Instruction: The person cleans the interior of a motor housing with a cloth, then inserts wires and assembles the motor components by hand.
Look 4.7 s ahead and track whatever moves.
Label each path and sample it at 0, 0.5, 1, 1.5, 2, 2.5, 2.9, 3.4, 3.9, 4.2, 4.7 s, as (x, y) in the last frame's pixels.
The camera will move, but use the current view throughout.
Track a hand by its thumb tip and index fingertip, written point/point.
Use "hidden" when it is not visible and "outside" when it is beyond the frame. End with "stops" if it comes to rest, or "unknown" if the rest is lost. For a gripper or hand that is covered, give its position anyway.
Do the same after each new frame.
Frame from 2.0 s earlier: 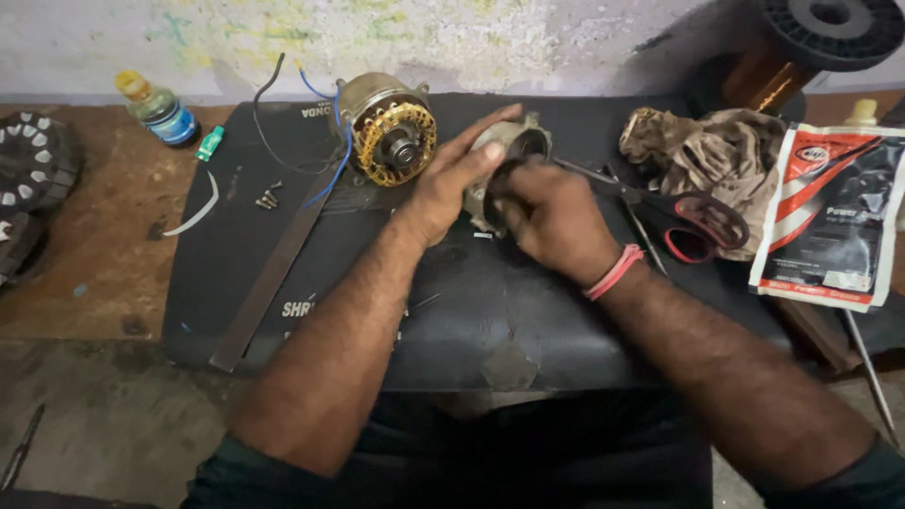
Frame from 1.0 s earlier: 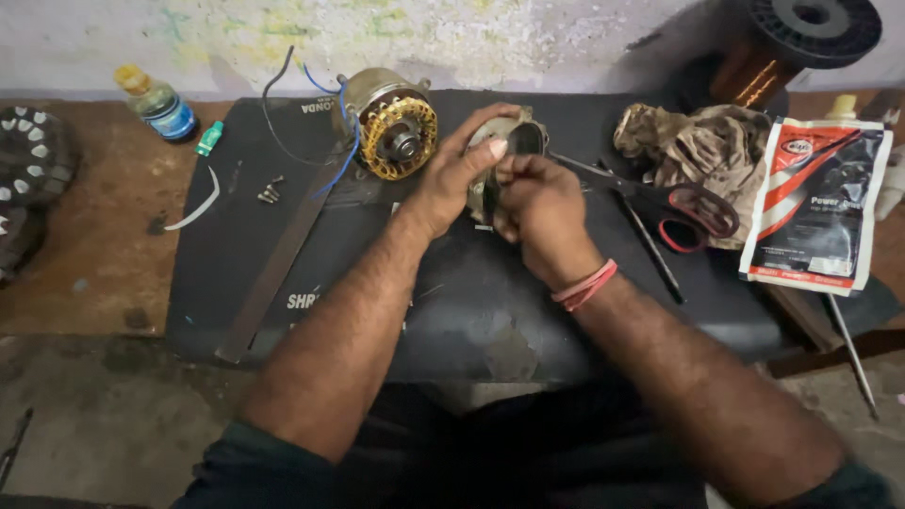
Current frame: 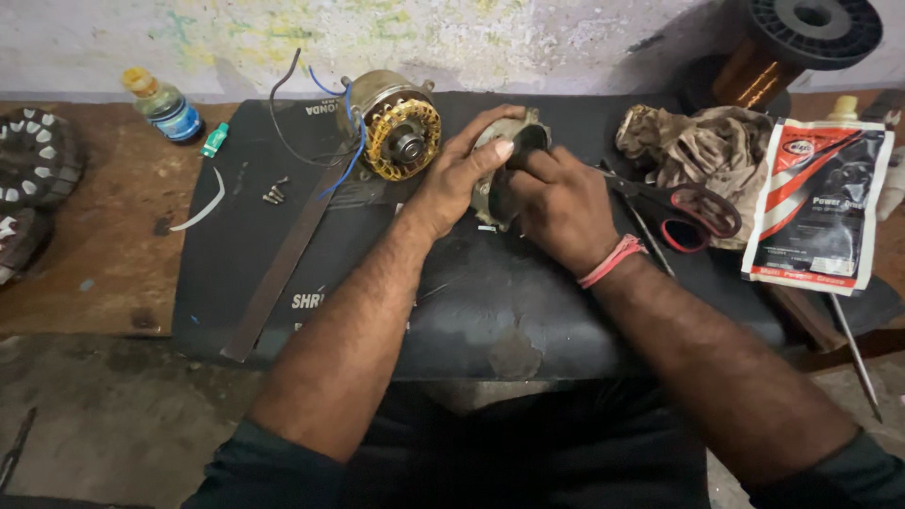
green sandpaper strip: (520, 151) (519, 157) (526, 148) (526, 153) (513, 188) (537, 143) (511, 174) hidden hidden hidden hidden
right hand: (521, 197)/(515, 192) (502, 192)/(504, 178) (506, 183)/(508, 174) (513, 186)/(516, 178) (509, 173)/(519, 169) (504, 186)/(505, 179) (515, 194)/(513, 183) (507, 183)/(507, 163) (512, 166)/(510, 180) (510, 176)/(511, 169) (506, 171)/(505, 158)

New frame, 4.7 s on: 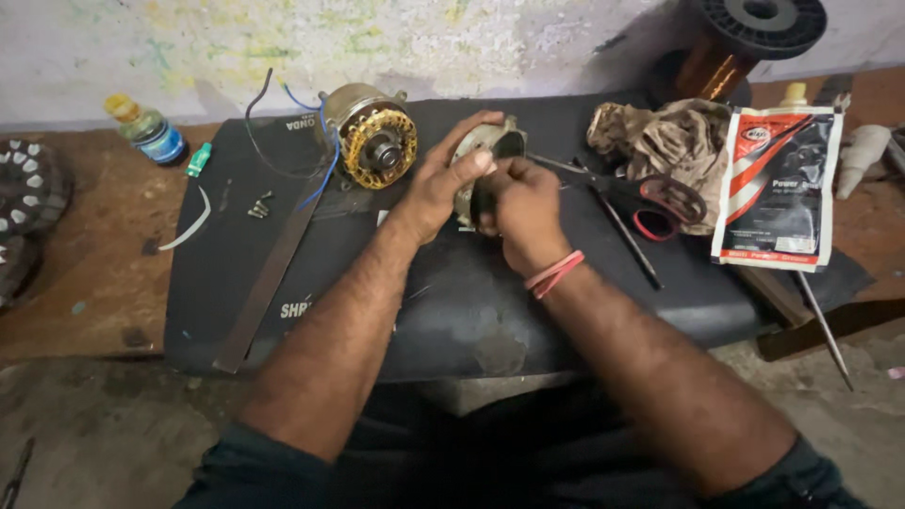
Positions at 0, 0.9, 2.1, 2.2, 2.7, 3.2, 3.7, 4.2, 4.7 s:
right hand: (481, 174)/(480, 162) (504, 200)/(485, 189) (496, 204)/(485, 184) (509, 204)/(495, 187) (491, 192)/(478, 178) (481, 184)/(481, 167) (481, 192)/(479, 171) (514, 207)/(494, 194) (545, 166)/(550, 161)

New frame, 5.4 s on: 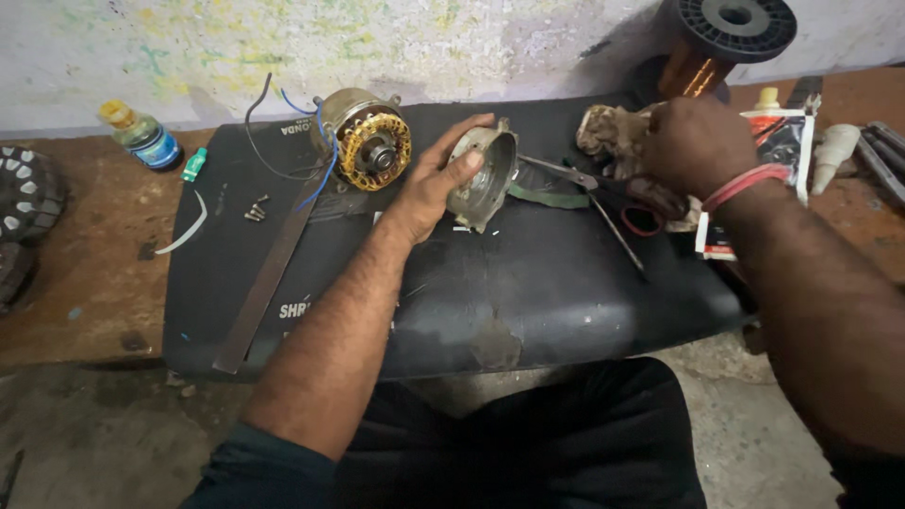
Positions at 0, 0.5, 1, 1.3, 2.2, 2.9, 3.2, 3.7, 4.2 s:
stained beige cloth: (643, 141) (613, 159) (599, 175) (603, 175) (592, 177) (596, 174) (590, 171) (588, 170) (709, 106)
right hand: (648, 134)/(657, 131) (589, 129)/(613, 133) (500, 222)/(487, 194) (485, 186)/(493, 168) (495, 222)/(487, 184) (496, 199)/(489, 173) (497, 217)/(483, 181) (516, 173)/(521, 149) (607, 84)/(628, 61)

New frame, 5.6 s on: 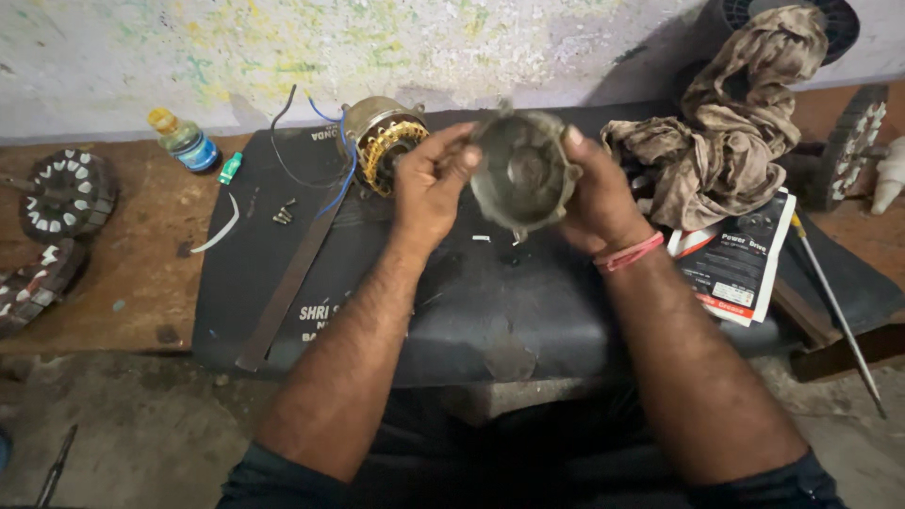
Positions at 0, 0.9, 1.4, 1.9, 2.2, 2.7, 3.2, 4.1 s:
metal motor end cover: (522, 171) (507, 161) (502, 172) (495, 184) (494, 177) (495, 175) (495, 171) (513, 164)
blue and black motor wires: (334, 157) (340, 141) (331, 102) (355, 131) (354, 140) (372, 132) (392, 137) (469, 159)
left hand: (477, 154)/(473, 130) (383, 141)/(371, 129) (363, 118)/(356, 102) (264, 157)/(242, 127) (365, 177)/(342, 126) (386, 145)/(377, 132) (414, 155)/(397, 137) (467, 195)/(466, 150)
right hand: (577, 131)/(521, 129) (490, 205)/(522, 117) (490, 220)/(512, 134) (486, 228)/(502, 149) (481, 223)/(507, 132) (483, 221)/(515, 124) (483, 222)/(519, 116) (575, 128)/(509, 127)

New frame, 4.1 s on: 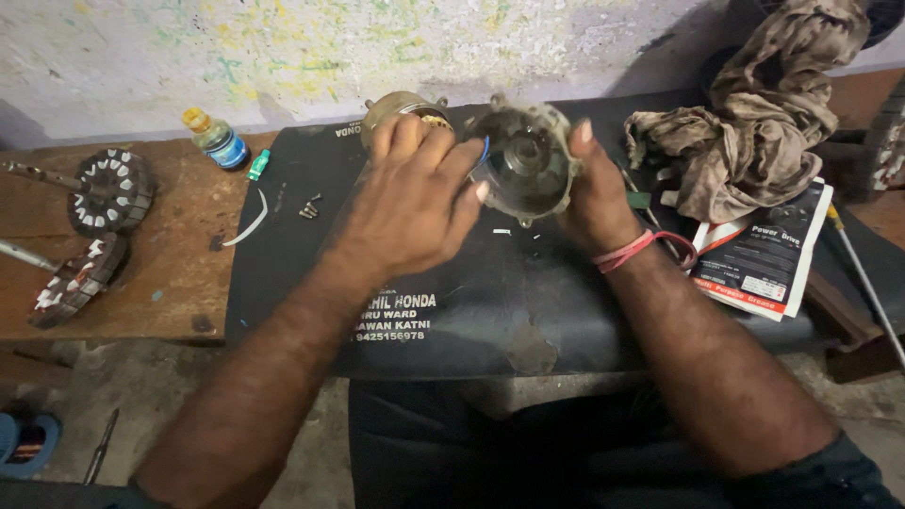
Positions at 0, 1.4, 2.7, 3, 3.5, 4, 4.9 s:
metal motor end cover: (523, 158) (493, 148) (476, 158) (475, 162) (475, 165) (476, 164) (467, 167)
blue and black motor wires: (478, 153) (447, 127) (432, 146) (408, 139) (408, 143) (407, 143) (412, 157)
left hand: (476, 189)/(475, 144) (449, 156)/(457, 130) (458, 171)/(429, 124) (430, 178)/(420, 141) (449, 168)/(429, 167) (453, 165)/(443, 156) (396, 211)/(380, 145)
right hand: (586, 120)/(520, 121) (553, 103)/(490, 112) (524, 121)/(467, 130) (523, 122)/(465, 129) (522, 125)/(464, 139) (523, 126)/(466, 136) (494, 159)/(462, 146)

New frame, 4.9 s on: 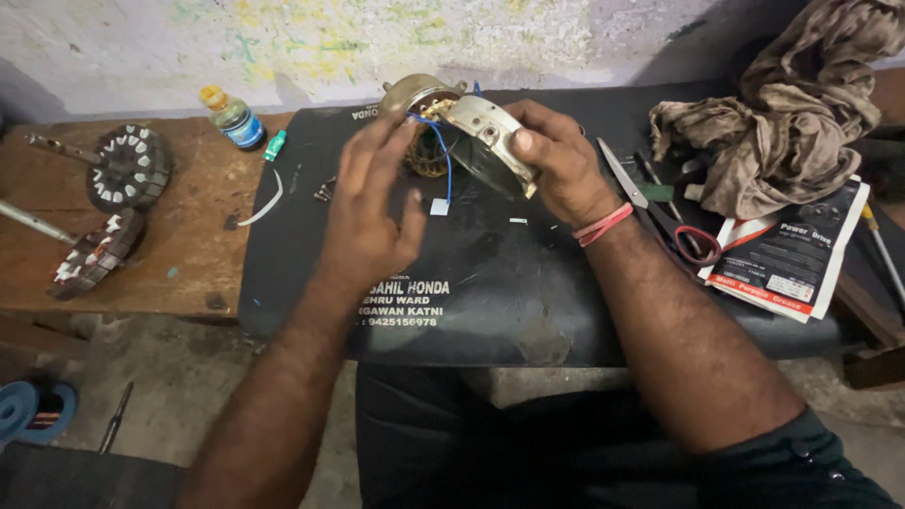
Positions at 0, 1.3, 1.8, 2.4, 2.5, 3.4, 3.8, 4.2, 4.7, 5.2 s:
metal motor end cover: (491, 146) (493, 146) (489, 151) (494, 150) (493, 150) (486, 151) (480, 145) (489, 136) (484, 131) (468, 140)
blue and black motor wires: (436, 133) (441, 137) (457, 140) (457, 126) (456, 126) (427, 119) (435, 117) (437, 115) (427, 116) (491, 84)
left hand: (416, 190)/(403, 119) (447, 194)/(462, 152) (468, 155)/(452, 143) (458, 137)/(445, 138) (457, 139)/(449, 134) (440, 159)/(342, 84) (432, 151)/(416, 98) (433, 135)/(427, 104) (442, 123)/(433, 101) (438, 111)/(418, 105)
right hand: (521, 138)/(486, 124) (529, 127)/(489, 129) (524, 129)/(483, 130) (537, 104)/(479, 114) (539, 106)/(480, 116) (529, 118)/(482, 129) (520, 133)/(484, 120) (524, 140)/(495, 105) (509, 159)/(496, 96) (474, 188)/(488, 90)

